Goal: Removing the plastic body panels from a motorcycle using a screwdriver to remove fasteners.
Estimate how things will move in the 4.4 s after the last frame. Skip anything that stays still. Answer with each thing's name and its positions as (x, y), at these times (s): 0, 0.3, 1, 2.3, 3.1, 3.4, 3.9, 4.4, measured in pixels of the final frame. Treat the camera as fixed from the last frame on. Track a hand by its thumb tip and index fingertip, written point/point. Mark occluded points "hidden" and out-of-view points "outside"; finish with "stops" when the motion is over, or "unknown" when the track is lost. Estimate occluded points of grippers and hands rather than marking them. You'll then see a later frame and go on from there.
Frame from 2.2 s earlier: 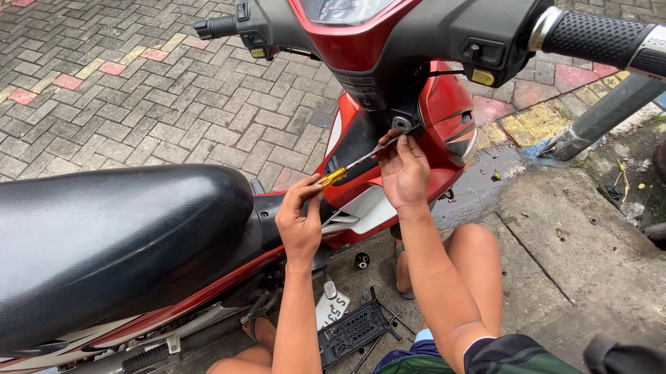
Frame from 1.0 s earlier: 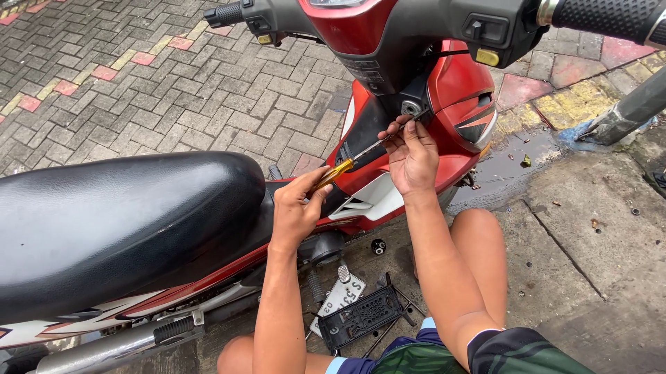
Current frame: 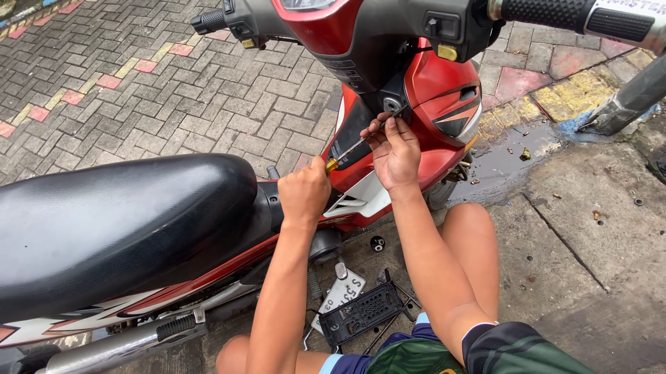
left hand: (322, 171)/(317, 176) (332, 174)/(320, 174) (318, 179)/(310, 164) (303, 181)/(310, 175) (317, 189)/(313, 179) (310, 184)/(320, 185) (312, 181)/(319, 184) (324, 187)/(313, 176)

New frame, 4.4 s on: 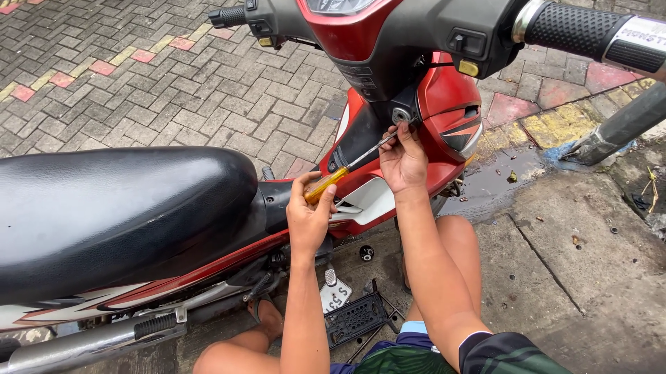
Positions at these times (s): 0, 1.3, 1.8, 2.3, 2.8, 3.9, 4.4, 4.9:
left hand: (333, 187)/(322, 175) (318, 172)/(324, 185) (324, 175)/(325, 189) (316, 177)/(327, 193) (315, 181)/(318, 178) (323, 175)/(328, 182) (319, 178)/(326, 186) (312, 179)/(319, 188)
right hand: (404, 126)/(401, 124) (409, 123)/(407, 117) (411, 121)/(407, 114) (412, 120)/(409, 118) (406, 122)/(406, 114) (417, 121)/(413, 118) stops

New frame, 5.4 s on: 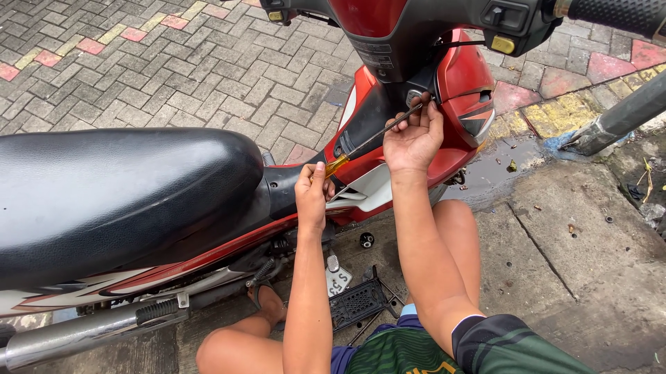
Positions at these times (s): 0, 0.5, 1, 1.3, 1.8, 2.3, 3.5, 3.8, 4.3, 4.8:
yellow-handled screwdriver: (360, 149) (359, 149) (361, 150) (358, 153) (361, 236) (335, 263) (332, 266) (338, 262) (346, 252) (304, 116)
left hand: (320, 164)/(326, 174) (319, 165)/(324, 175) (320, 165)/(326, 176) (319, 168)/(325, 179) (341, 254)/(346, 261) (336, 288)/(337, 299) (332, 282)/(334, 298) (336, 280)/(341, 296) (340, 276)/(340, 266) (293, 144)/(282, 143)
right hand: (432, 104)/(426, 97) (432, 105)/(426, 99) (431, 103)/(427, 93) (432, 110)/(423, 106) (394, 192)/(391, 196) (396, 228)/(391, 236) (384, 251)/(388, 247) (368, 268)/(371, 265) (337, 263)/(328, 270) (298, 116)/(284, 130)

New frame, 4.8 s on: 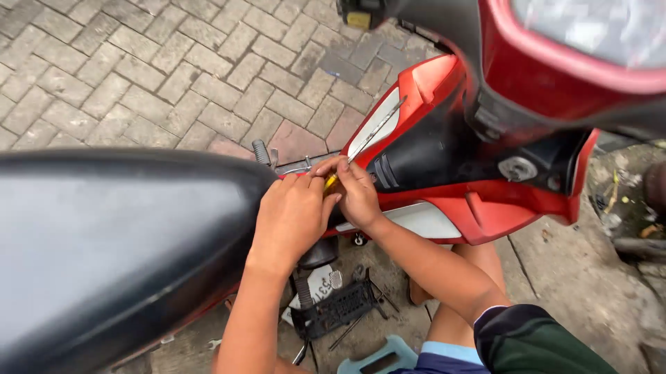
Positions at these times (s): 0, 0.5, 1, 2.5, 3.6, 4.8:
yellow-handled screwdriver: (352, 159) (361, 203) (386, 272) (377, 77) (396, 87) (398, 85)
motorcycle handlebar with speedometer: (583, 47) (583, 47) (568, 61) (621, 80) stops
left hand: (335, 197)/(317, 190) (280, 15)/outside outside (278, 142)/(282, 153) (291, 69)/(320, 64) (293, 72)/(313, 74)
right hand: (345, 159)/(321, 173) (367, 183)/(342, 195) (387, 257)/(360, 262) (352, 80)/(373, 82) (364, 98)/(393, 91) (364, 94)/(395, 91)

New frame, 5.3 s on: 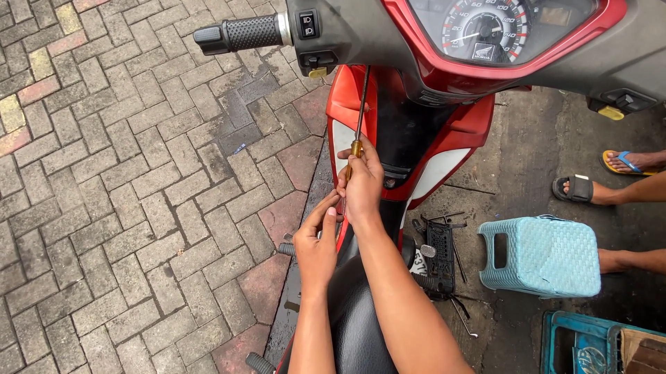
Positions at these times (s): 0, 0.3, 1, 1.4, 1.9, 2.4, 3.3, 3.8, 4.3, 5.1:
yellow-handled screwdriver: (359, 131) (359, 131) (361, 132) (355, 130) (358, 131) (357, 140) stops
left hand: (330, 210)/(339, 197) (328, 210)/(335, 197) (339, 214)/(343, 202) (334, 212)/(329, 197) (329, 213)/(330, 200) (304, 199)/(306, 192) (320, 72)/(348, 72) (333, 70)/(365, 72) (331, 69)/(363, 69) (321, 69)/(351, 73)
right hand: (351, 159)/(359, 134) (362, 146)/(351, 131) (354, 146)/(356, 136) (354, 151)/(337, 143) (357, 150)/(339, 145) (360, 155)/(341, 156) (356, 159)/(351, 158) (358, 155)/(343, 153) (363, 155)/(343, 154) (354, 156)/(353, 155)

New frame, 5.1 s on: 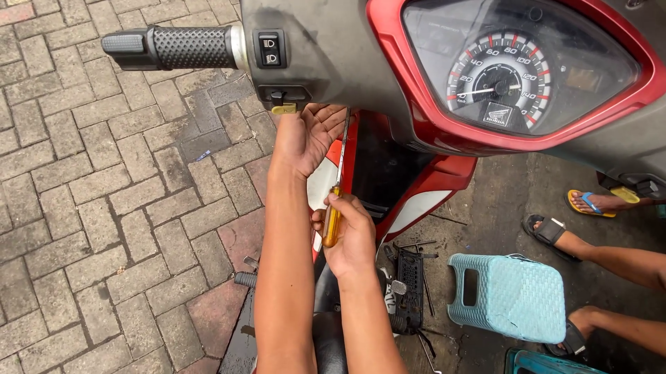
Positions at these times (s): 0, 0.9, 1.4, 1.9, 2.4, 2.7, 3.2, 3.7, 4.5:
left hand: (302, 89)/(335, 97) (320, 87)/(340, 93) (315, 86)/(339, 93) (311, 89)/(337, 94) (315, 89)/(340, 94) (318, 85)/(344, 91) stops
right hand: (333, 197)/(331, 194) (337, 197)/(321, 190) stops

